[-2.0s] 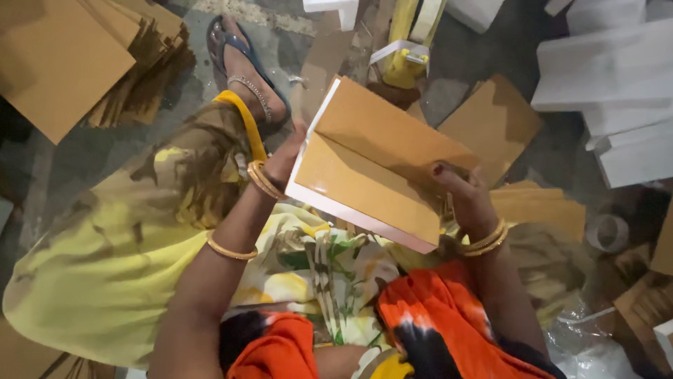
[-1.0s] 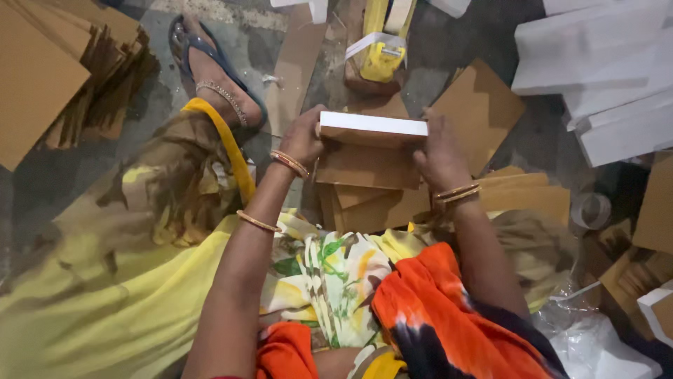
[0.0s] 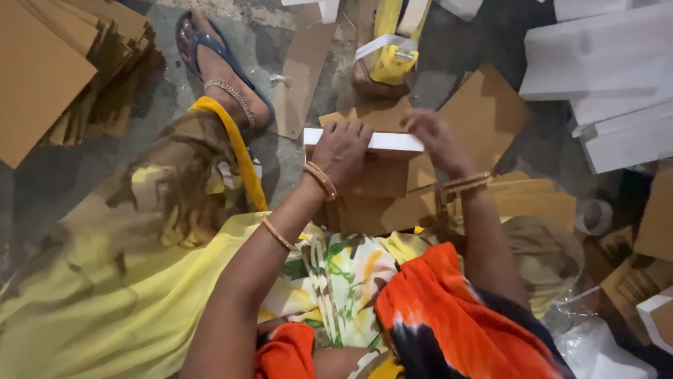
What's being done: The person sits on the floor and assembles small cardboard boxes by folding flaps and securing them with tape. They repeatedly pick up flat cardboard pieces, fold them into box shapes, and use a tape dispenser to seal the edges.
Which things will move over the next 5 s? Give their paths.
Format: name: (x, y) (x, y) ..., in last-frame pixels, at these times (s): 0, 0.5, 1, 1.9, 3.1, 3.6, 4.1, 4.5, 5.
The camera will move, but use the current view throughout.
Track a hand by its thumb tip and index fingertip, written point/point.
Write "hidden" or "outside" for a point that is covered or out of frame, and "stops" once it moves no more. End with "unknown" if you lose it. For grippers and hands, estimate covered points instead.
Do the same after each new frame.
white foam corner piece clad in brown cardboard: (364, 158) (362, 158) (357, 165) (336, 160) (348, 138) (352, 136) (353, 138) (355, 140) (369, 148)
left hand: (364, 146)/(365, 135) (359, 148)/(363, 136) (348, 158)/(354, 143) (329, 154)/(336, 131) (346, 121)/(348, 109) (348, 124)/(350, 112) (351, 126)/(354, 111) (351, 125)/(355, 110) (364, 133)/(375, 118)
right hand: (410, 125)/(406, 116) (422, 118)/(410, 116) (406, 169)/(409, 151) (394, 155)/(398, 155) (401, 122)/(402, 120) (396, 137)/(409, 129) (418, 88)/(426, 62) (392, 94)/(410, 57) (418, 125)/(422, 119)

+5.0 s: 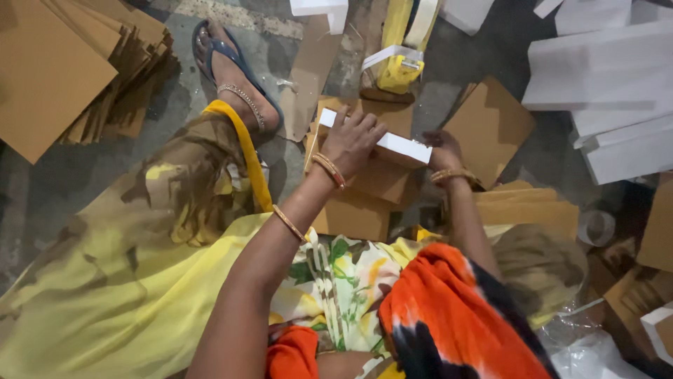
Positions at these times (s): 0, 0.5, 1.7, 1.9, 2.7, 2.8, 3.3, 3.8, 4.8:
white foam corner piece clad in brown cardboard: (374, 156) (384, 159) (417, 155) (420, 155) (408, 156) (409, 160) (409, 164) (408, 163) (528, 139)
left hand: (371, 141)/(382, 126) (341, 132)/(352, 117) (377, 143)/(388, 115) (387, 144)/(378, 120) (357, 149)/(369, 117) (358, 147)/(369, 116) (356, 165)/(366, 133) (373, 158)/(377, 128) (352, 163)/(347, 131)
right hand: (422, 135)/(426, 129) (432, 165)/(434, 139) (380, 157)/(377, 151) (381, 155)/(377, 151) (391, 98)/(410, 61) (388, 102)/(410, 62) (371, 118)/(371, 116) (374, 118)/(372, 119) (561, 149)/(587, 119)

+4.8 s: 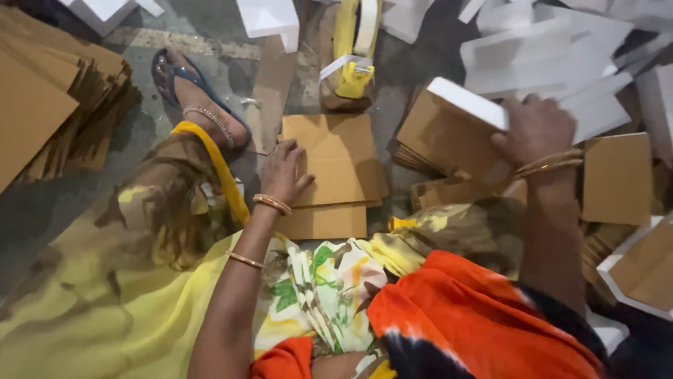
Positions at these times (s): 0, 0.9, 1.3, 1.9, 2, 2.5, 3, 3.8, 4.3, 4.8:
white L-shaped foam piece: (517, 61) (518, 85) (519, 93) (329, 201) (327, 202) (320, 165) (324, 165) (324, 162) (288, 180) (324, 156)
large creased brown cardboard sheet: (329, 159) (329, 159) (334, 172) (328, 157) (328, 155) (321, 143) hidden hidden hidden hidden
small creased brown cardboard sheet: (436, 132) (436, 132) (436, 132) (436, 132) (436, 132) (436, 132) (436, 132) (454, 126) (328, 174) (321, 176)
left hand: (312, 177)/(302, 148) (310, 183)/(297, 131) (308, 184)/(301, 127) (319, 155)/(294, 137) (330, 177)/(303, 149) (311, 159)/(317, 145) (317, 161)/(322, 139) (326, 158)/(320, 138) (330, 154)/(320, 140) (332, 168)/(317, 147)

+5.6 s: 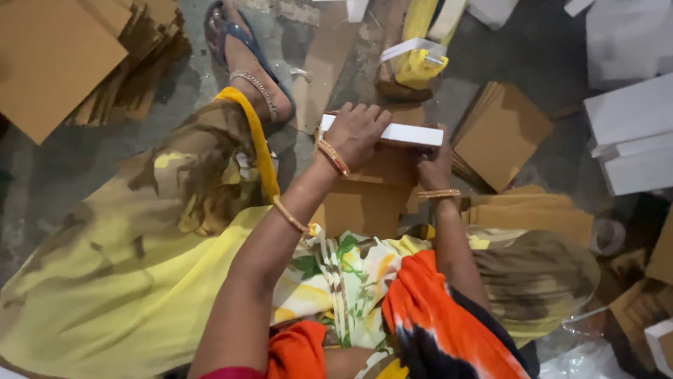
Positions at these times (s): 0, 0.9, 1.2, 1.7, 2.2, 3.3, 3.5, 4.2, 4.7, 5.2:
white L-shaped foam piece: (381, 139) (382, 133) (373, 128) (372, 127) (373, 121) (372, 120) (371, 126) (377, 141) (412, 138) (413, 144)
small creased brown cardboard sheet: (379, 161) (374, 158) (367, 149) (369, 153) (369, 151) (367, 149) (368, 155) (367, 169) (398, 164) (401, 169)
left hand: (369, 135)/(381, 120) (348, 122)/(353, 107) (391, 126)/(389, 114) (395, 132)/(391, 117) (390, 123)/(390, 111) (391, 129)/(394, 110) (393, 138)/(393, 116) (392, 149)/(397, 134) (356, 123)/(363, 114) (356, 133)/(365, 119)
right hand: (416, 152)/(426, 126) (408, 145)/(425, 130) (407, 144)/(417, 125) (447, 49)/(441, 49) (415, 142)/(413, 141) (428, 85)/(444, 57) (420, 100)/(447, 60) (441, 138)/(440, 125) (452, 159)/(460, 140) (445, 59)/(442, 60)

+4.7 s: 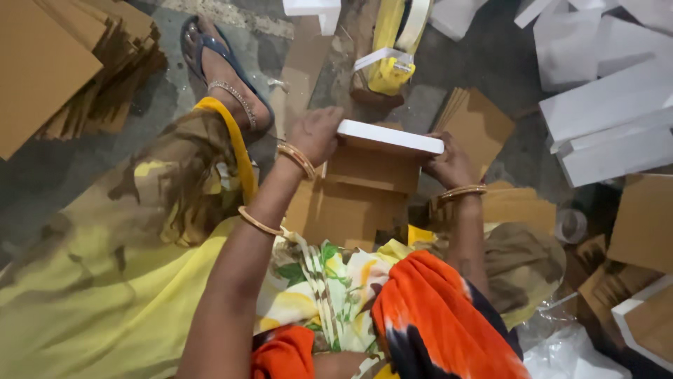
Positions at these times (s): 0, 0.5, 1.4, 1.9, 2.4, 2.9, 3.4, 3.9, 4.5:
white L-shaped foam piece: (388, 142) (389, 147) (415, 140) (413, 140) (405, 151) (406, 148) (406, 147) (407, 147) (372, 142)
small creased brown cardboard sheet: (376, 166) (380, 171) (408, 162) (397, 164) (391, 175) (390, 173) (391, 173) (392, 175) (392, 165)
left hand: (334, 130)/(341, 121) (335, 139)/(343, 126) (360, 137)/(371, 116) (356, 144)/(368, 110) (349, 164)/(358, 133) (350, 160)/(357, 129) (360, 156)/(366, 132) (353, 158)/(352, 139) (390, 147)/(388, 116)
right hand: (426, 160)/(432, 142) (412, 67)/(410, 68) (371, 154)/(373, 148) (395, 87)/(416, 58) (379, 115)/(404, 82) (367, 116)/(370, 106) (365, 120)/(366, 102) (366, 156)/(374, 130) (420, 160)/(426, 151)

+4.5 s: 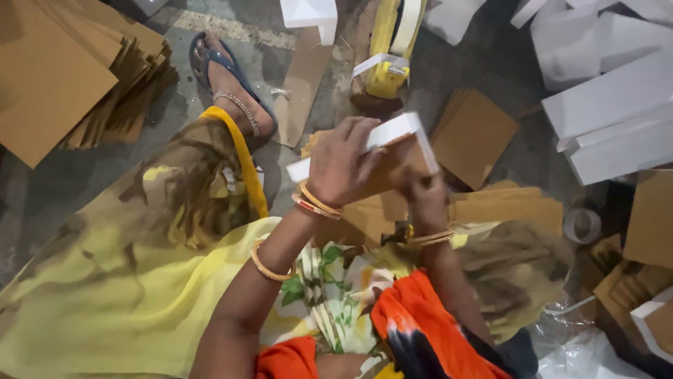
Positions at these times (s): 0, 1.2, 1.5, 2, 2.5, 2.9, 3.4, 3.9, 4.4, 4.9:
white L-shaped foam piece: (363, 149) (343, 129) (338, 131) (343, 128) (347, 161) (348, 152) (399, 147) (403, 125) stops
small creased brown cardboard sheet: (384, 171) (343, 157) (337, 159) (342, 157) (339, 183) (341, 180) (390, 172) (392, 152) (401, 153) (394, 153)
left hand: (376, 153)/(373, 123) (366, 132)/(369, 111) (384, 136)/(365, 115) (366, 137)/(369, 118) (375, 168)/(375, 153) (370, 158)/(373, 145) (350, 154)/(351, 125) (354, 131)/(355, 105) (376, 127)/(363, 108) (355, 136)/(366, 107)
right hand: (413, 165)/(420, 156) (383, 140)/(385, 139) (384, 147)/(393, 137) (386, 101)/(400, 70) (388, 156)/(385, 139) (396, 174)/(397, 150) (434, 102)/(426, 89) (380, 137)/(379, 135) (372, 143)/(370, 138) (386, 99)/(404, 66)

